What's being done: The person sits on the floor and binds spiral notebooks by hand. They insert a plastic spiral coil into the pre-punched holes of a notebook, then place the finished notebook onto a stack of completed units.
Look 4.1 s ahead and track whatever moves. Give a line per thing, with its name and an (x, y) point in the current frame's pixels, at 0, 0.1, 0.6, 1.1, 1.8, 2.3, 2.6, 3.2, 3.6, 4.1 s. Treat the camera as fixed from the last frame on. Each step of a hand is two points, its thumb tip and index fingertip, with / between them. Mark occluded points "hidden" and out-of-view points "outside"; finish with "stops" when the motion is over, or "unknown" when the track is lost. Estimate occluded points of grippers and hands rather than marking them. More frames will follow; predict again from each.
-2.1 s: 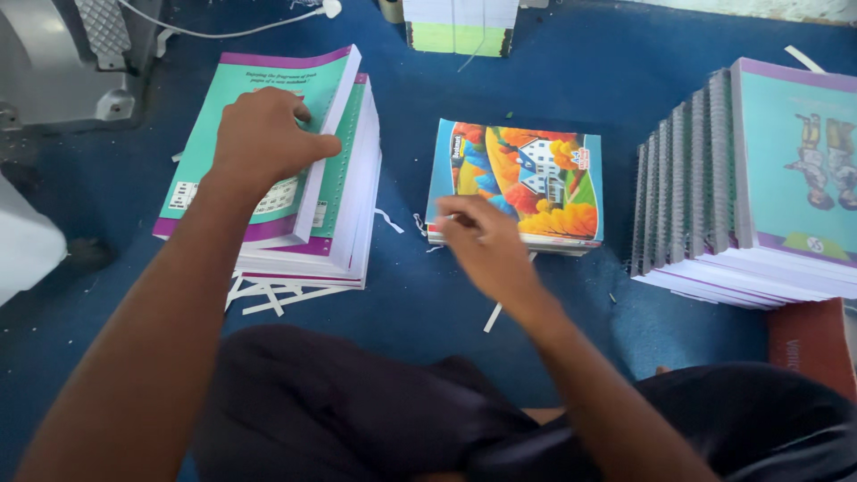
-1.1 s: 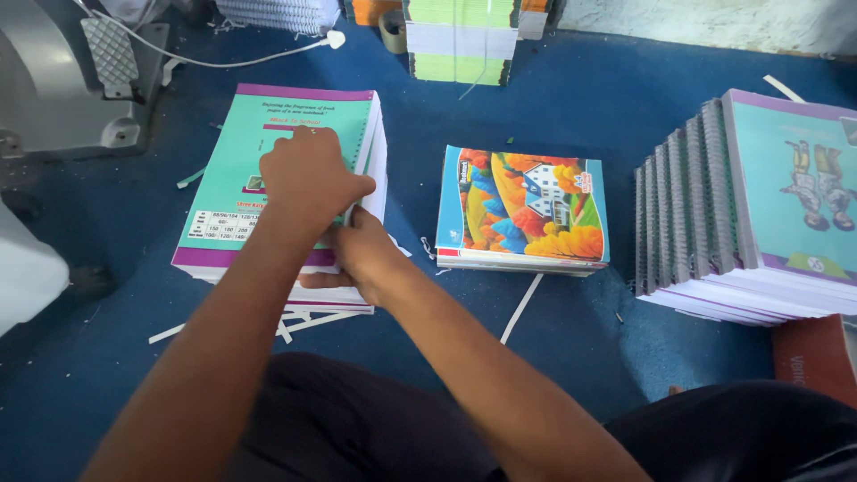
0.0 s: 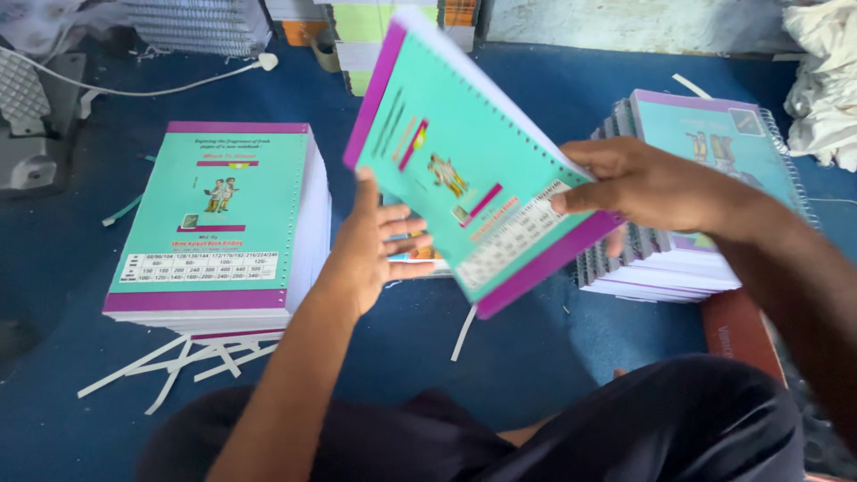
teal and purple punched notebook: (479, 171) (484, 198) (470, 245) (461, 260) (459, 262) (468, 249) (483, 177) (487, 195) (482, 189) (481, 186)
left hand: (360, 171)/(409, 211) (330, 188)/(420, 229) (364, 202)/(397, 211) (396, 237)/(397, 229) (394, 249)/(397, 236) (401, 231)/(396, 211) (407, 179)/(397, 152) (414, 204)/(395, 169) (403, 203)/(385, 171) (398, 197)/(382, 177)
right hand: (547, 201)/(526, 182) (557, 213)/(537, 189) (598, 248)/(533, 216) (551, 291)/(518, 259) (553, 265)/(549, 276) (541, 256)/(535, 250) (548, 207)/(549, 191) (564, 209)/(564, 174) (551, 204)/(558, 173) (549, 200)/(556, 176)

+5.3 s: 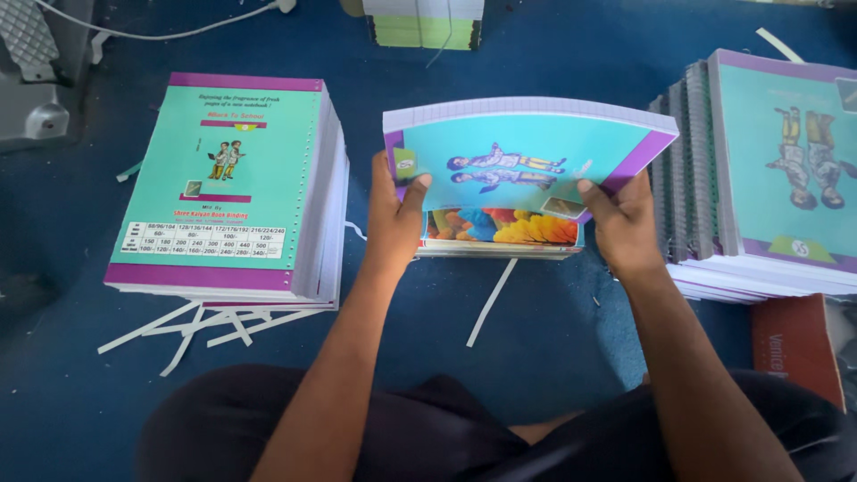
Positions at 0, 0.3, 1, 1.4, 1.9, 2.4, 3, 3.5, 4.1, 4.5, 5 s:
teal and purple punched notebook: (517, 162) (512, 171) (502, 196) (500, 199) (498, 201) (495, 203) (495, 204) (494, 204) (491, 204) (495, 204) (502, 206)
left hand: (426, 178)/(413, 154) (427, 177)/(417, 153) (433, 194)/(427, 182) (430, 196)/(423, 188) (431, 197)/(411, 189) (432, 204)/(393, 169) (423, 210)/(395, 193) (418, 215)/(401, 204) (418, 209)/(394, 198) (398, 188)/(406, 157) (539, 232)/(589, 199)
right hand: (583, 184)/(599, 150) (584, 183)/(589, 161) (571, 197)/(569, 184) (565, 201)/(572, 189) (564, 205)/(600, 172) (563, 206)/(575, 181) (563, 219)/(593, 186) (557, 223)/(587, 194) (558, 217)/(594, 189) (568, 215)/(595, 180) (660, 238)/(670, 203)

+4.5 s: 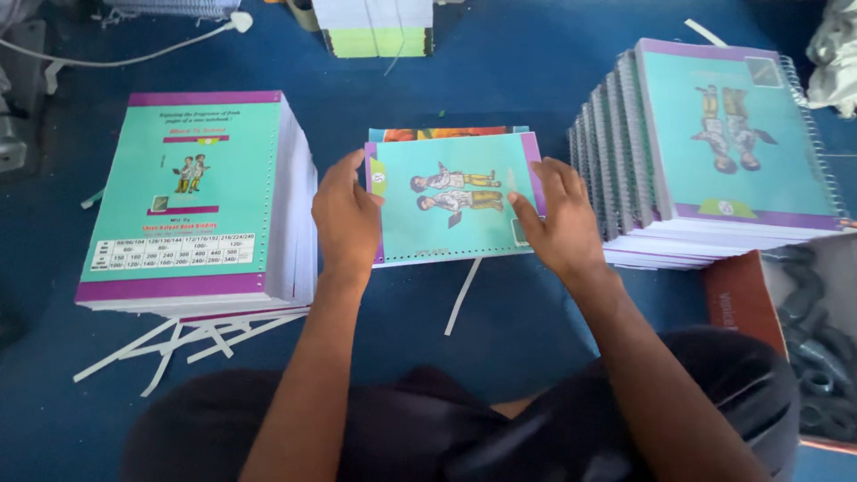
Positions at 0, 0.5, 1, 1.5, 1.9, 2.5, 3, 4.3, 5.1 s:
clear plastic spiral coil: hidden hidden hidden hidden hidden (851, 318) (826, 287) (468, 267) (477, 256)
left hand: (357, 187)/(362, 157) (488, 213)/(527, 178) (648, 243)/(701, 224) (693, 255)/(739, 245) (687, 263)/(731, 253) (655, 260)/(681, 252) (641, 252)/(655, 241) (474, 284)/(471, 256) (467, 270)/(461, 250)
right hand: (517, 198)/(538, 164) (594, 208)/(599, 176) outside (846, 316)/(851, 308) (793, 313)/(784, 296) outside outside (499, 278)/(492, 268) (539, 238)/(527, 248)

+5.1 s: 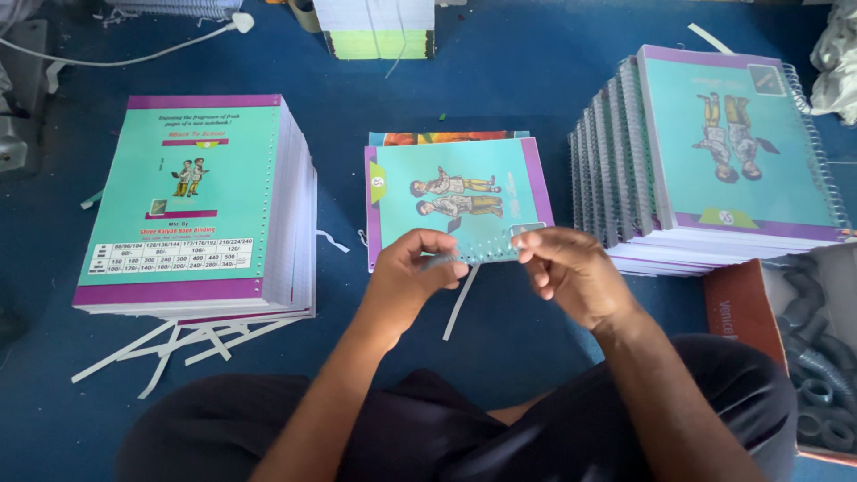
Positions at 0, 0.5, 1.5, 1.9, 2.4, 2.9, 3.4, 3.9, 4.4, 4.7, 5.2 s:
clear plastic spiral coil: (471, 254) (462, 260) (438, 252) (442, 258) (444, 273) (447, 239) (478, 163) (478, 205) (477, 192) (490, 200) (497, 199)
left hand: (462, 268)/(456, 248) (426, 283)/(447, 268) (343, 306)/(323, 291) (375, 302)/(360, 283) (434, 283)/(443, 277) (369, 254)/(383, 260) (241, 229)/(251, 237) (433, 216)/(447, 217) (466, 220)/(470, 204) (481, 231)/(489, 217) (489, 234)/(498, 215)
right hand: (534, 237)/(521, 246) (583, 195)/(575, 204) (602, 183)/(596, 186) (560, 198)/(556, 201) (472, 241)/(469, 251) (569, 178)/(556, 184) (764, 97)/(754, 103) (585, 155)/(576, 165) (535, 198)/(526, 200) (515, 203)/(513, 198) (518, 199)/(516, 192)

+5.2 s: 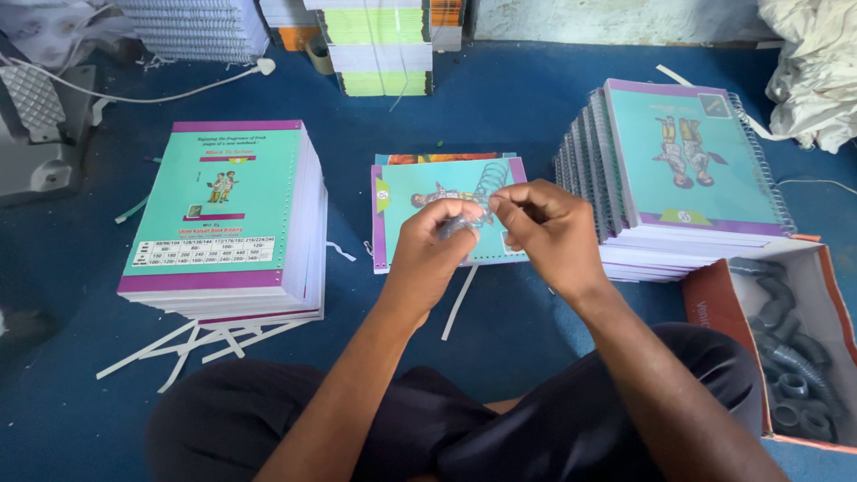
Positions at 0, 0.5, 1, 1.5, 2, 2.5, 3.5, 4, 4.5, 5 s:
clear plastic spiral coil: (481, 204) (503, 194) (520, 167) (518, 153) (520, 163) (496, 188) (493, 198) (523, 175) (524, 162) (508, 145)
left hand: (475, 233)/(482, 217) (458, 226)/(452, 216) (396, 246)/(390, 229) (284, 234)/(262, 223) (392, 223)/(401, 212) (461, 216)/(474, 220) (489, 223)/(489, 204) (463, 221)/(461, 221) (428, 230)/(434, 213) (323, 207)/(307, 204)
right hand: (499, 203)/(497, 198) (579, 149)/(565, 152) (653, 115)/(644, 122) (742, 115)/(740, 120) (652, 126)/(639, 127) (550, 158)/(539, 159) (511, 188)/(503, 192) (590, 129)/(575, 141) (607, 122)/(599, 132) (692, 100)/(682, 110)

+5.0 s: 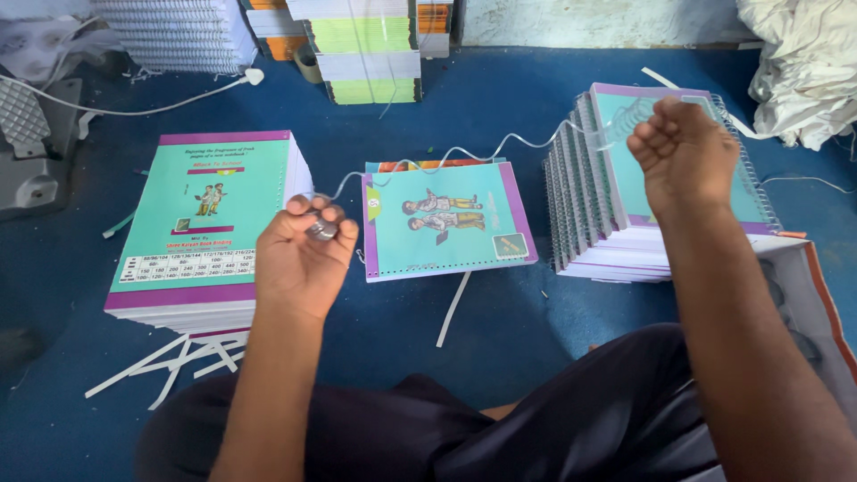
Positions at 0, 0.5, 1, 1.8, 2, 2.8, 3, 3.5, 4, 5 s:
clear plastic spiral coil: (495, 151) (496, 150) (476, 180) (472, 201) (471, 202) (486, 195) (498, 172) (514, 145) (496, 136) (479, 142)
left hand: (312, 216)/(297, 213) (365, 221)/(367, 211) (452, 204)/(468, 209) (481, 221)/(476, 215) (482, 213)/(450, 207) (472, 213)/(469, 211) (451, 201)/(453, 204) (360, 180)/(366, 188) (180, 183)/(192, 204) (192, 204)/(201, 216)
right hand: (675, 103)/(666, 113) (609, 114)/(600, 124) (526, 155)/(517, 157) (487, 194)/(483, 200) (491, 194)/(488, 201) (510, 177)/(506, 190) (546, 147)/(544, 165) (608, 119)/(597, 128) (686, 101)/(676, 110) (658, 114)/(648, 117)

